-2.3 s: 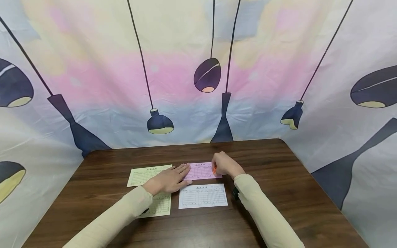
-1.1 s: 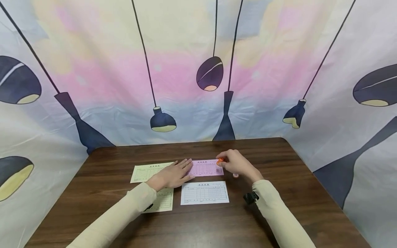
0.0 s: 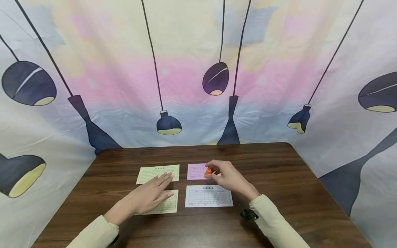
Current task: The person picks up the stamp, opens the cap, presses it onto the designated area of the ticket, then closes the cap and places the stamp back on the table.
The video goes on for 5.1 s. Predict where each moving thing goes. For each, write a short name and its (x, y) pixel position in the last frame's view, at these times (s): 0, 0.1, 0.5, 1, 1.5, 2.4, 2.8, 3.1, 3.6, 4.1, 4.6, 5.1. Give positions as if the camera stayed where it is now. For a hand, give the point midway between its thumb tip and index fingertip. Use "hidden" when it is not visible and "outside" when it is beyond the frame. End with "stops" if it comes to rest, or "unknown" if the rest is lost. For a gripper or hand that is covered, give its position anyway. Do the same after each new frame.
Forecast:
small orange stamp: (208, 172) (206, 174) (199, 179) (184, 188) (176, 194) (171, 196) (170, 199) (169, 201) (169, 202) (169, 202) (168, 202) (166, 201)
left hand: (167, 185) (164, 188) (154, 192) (142, 199) (136, 203) (137, 205) unknown
right hand: (200, 173) (199, 174) (192, 181) (177, 190) (168, 197) (163, 200) (163, 203) (162, 205) (163, 208) (165, 208) (165, 205) (166, 202)

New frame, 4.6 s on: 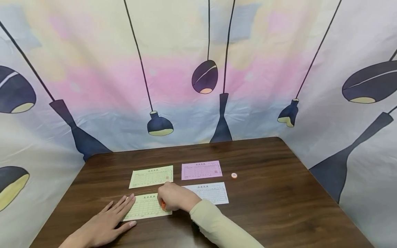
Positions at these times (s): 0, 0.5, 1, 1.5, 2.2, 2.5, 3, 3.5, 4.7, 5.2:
small orange stamp: (163, 205) (161, 204) hidden hidden (163, 203) (167, 189) (183, 186) (199, 188) (222, 194) (221, 196)
left hand: (131, 211) (131, 209) (131, 210) (131, 209) (131, 209) (132, 209) (132, 206) (151, 200) (184, 198) unknown
right hand: (161, 208) (162, 205) (161, 205) (162, 205) (160, 204) (159, 195) (175, 191) (192, 192) (216, 195) (214, 196)

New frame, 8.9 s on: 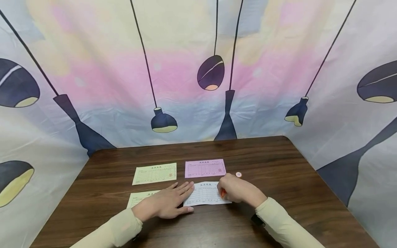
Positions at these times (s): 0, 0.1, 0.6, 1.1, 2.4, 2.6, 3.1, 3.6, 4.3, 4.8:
small orange stamp: (223, 194) (223, 194) (223, 193) (223, 193) (246, 156) (251, 152) (264, 145) (265, 145) (260, 149) (259, 150)
right hand: (220, 197) (220, 197) (219, 198) (219, 199) (239, 158) (245, 154) (258, 145) (260, 146) (254, 151) (251, 152)

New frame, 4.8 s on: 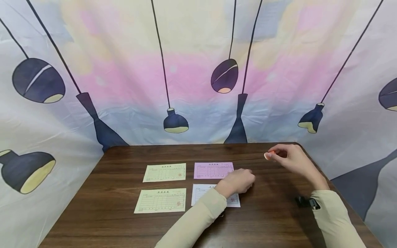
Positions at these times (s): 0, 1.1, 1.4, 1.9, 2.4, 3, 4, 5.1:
small orange stamp: (270, 154) (252, 172) (246, 174) (237, 180) (233, 184) (232, 186) (231, 188) (235, 186)
small round stamp cap: hidden (240, 182) (230, 178) (221, 181) (222, 184) (224, 186) (225, 188) (229, 186)
left hand: (246, 186) (238, 185) (229, 181) (220, 183) (220, 186) (222, 187) (225, 191) (228, 188)
right hand: (262, 156) (245, 175) (239, 177) (231, 186) (228, 189) (225, 191) (223, 192) (228, 188)

